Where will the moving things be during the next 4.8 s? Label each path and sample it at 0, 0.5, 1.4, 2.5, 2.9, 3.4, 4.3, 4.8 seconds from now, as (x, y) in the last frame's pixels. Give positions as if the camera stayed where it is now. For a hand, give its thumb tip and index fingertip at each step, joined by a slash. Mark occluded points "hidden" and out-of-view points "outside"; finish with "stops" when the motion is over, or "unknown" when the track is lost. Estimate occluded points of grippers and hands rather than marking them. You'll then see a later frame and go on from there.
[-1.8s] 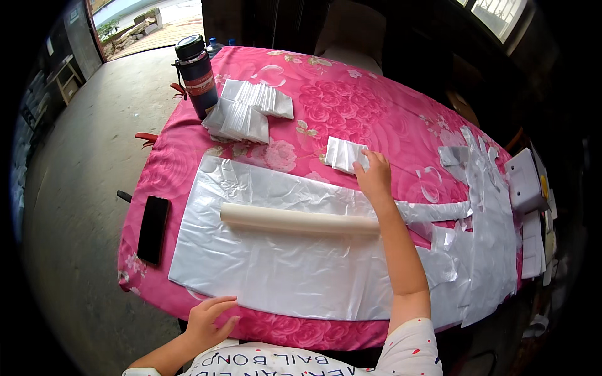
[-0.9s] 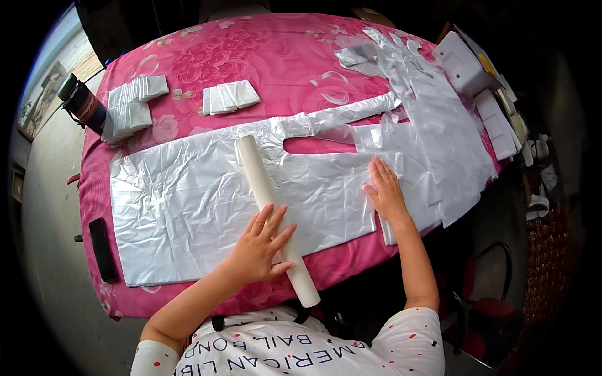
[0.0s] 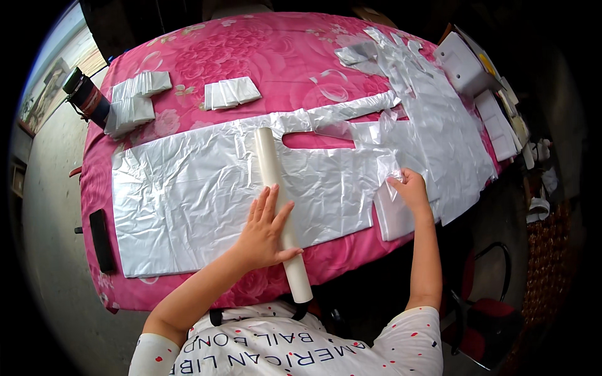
white plastic pipe: (282, 212) (277, 213) (290, 209) (284, 209) (284, 209) (284, 209) (281, 212) (177, 227)
translucent white plastic bag: (252, 186) (254, 194) (221, 197) (227, 189) (214, 184) (204, 198) (208, 204) (181, 208)
left hand: (301, 251)/(291, 203) (250, 230)/(266, 226) (156, 212)/(155, 196) (275, 224)/(266, 194) (281, 221)/(268, 192) (211, 227)/(193, 198) (119, 236)/(126, 225) (116, 256)/(123, 245)
right hand: (390, 177)/(393, 173) (249, 260)/(240, 219) (292, 279)/(311, 269) (365, 93)/(358, 83) (151, 220)/(149, 184) (178, 169)/(179, 155) (288, 240)/(276, 206) (185, 260)/(166, 240)

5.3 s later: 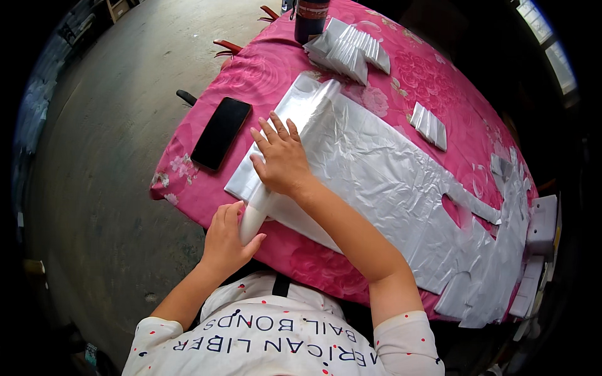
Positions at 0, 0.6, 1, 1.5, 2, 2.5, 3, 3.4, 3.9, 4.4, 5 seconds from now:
white plastic pipe: (284, 158) (339, 160) (356, 176) (357, 183) (329, 194) (295, 226) (293, 230) (263, 279) (342, 211) (339, 210) (411, 187)
translucent white plastic bag: (293, 141) (350, 146) (371, 161) (371, 167) (343, 182) (321, 206) (325, 206) (388, 203) (365, 190) (361, 190) (356, 196)
left hand: (256, 233)/(243, 204) (297, 265)/(300, 244) (315, 248)/(318, 239) (317, 269)/(321, 255) (294, 226)/(301, 248) (262, 258)/(274, 279) (261, 264)/(274, 277) (222, 298)/(233, 289) (336, 247)/(349, 230) (332, 290)/(350, 250) (326, 285)/(347, 249)
right hand: (258, 157)/(261, 125) (328, 155)/(324, 137) (344, 189)/(334, 165) (354, 184)/(347, 161) (315, 199)/(323, 182) (381, 164)/(372, 162) (372, 167)/(370, 172) (438, 170)/(435, 172) (402, 153)/(399, 156) (388, 197)/(399, 173) (417, 234)/(430, 219)

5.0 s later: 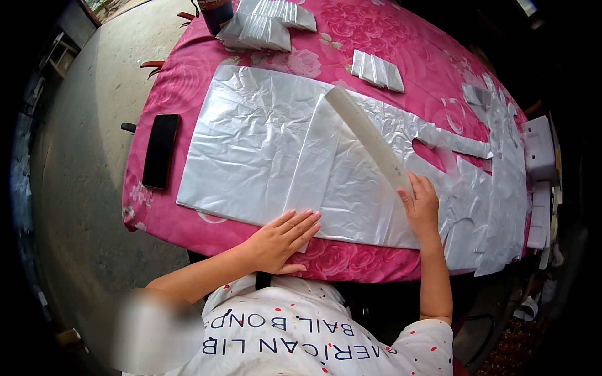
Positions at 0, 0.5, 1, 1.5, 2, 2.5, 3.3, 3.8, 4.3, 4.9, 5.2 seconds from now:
white plastic pipe: (373, 143) (324, 135) (325, 121) stops
translucent white plastic bag: (312, 169) (301, 179) (301, 184) (300, 210) (308, 158) (308, 157) (301, 208) (295, 174) (296, 173) (294, 177) (241, 226)
left hand: (307, 271)/(318, 228) (308, 272)/(316, 236) (286, 263)/(293, 252) (279, 230)/(294, 187) (294, 204)/(294, 166) (297, 199)/(302, 172) (279, 220)/(295, 203) (281, 186)/(265, 153) (324, 206)/(299, 154) (298, 226)/(283, 182) (246, 281)/(248, 269)
right hand: (394, 193)/(405, 173) (351, 151)/(351, 127) (318, 224)/(297, 205) (306, 213)/(300, 197) (317, 176)/(319, 187) (315, 185)/(310, 161) (315, 211)/(308, 205) (309, 177)/(317, 188) (313, 179)/(318, 187) (301, 186)/(305, 165) (228, 235)/(231, 194)

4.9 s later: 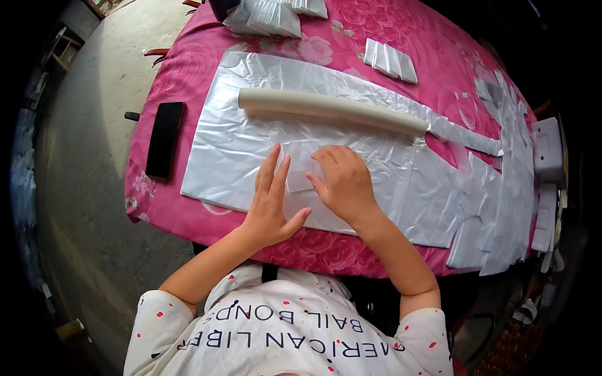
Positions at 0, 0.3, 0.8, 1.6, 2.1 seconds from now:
translucent white plastic bag: (303, 167) (247, 217) (248, 233) (405, 73) hidden
small stack of folded white bags: (390, 61) (390, 61) (390, 61) (386, 65) (353, 44)
left hand: (306, 218)/(292, 172) (251, 273)/(254, 260) (249, 247)/(248, 242) (375, 51)/(359, 53) (350, 42)/(335, 34)
right hand: (310, 177)/(315, 155) (233, 226)/(237, 184) (258, 241)/(254, 232) (401, 76)/(416, 76) (342, 65)/(357, 43)

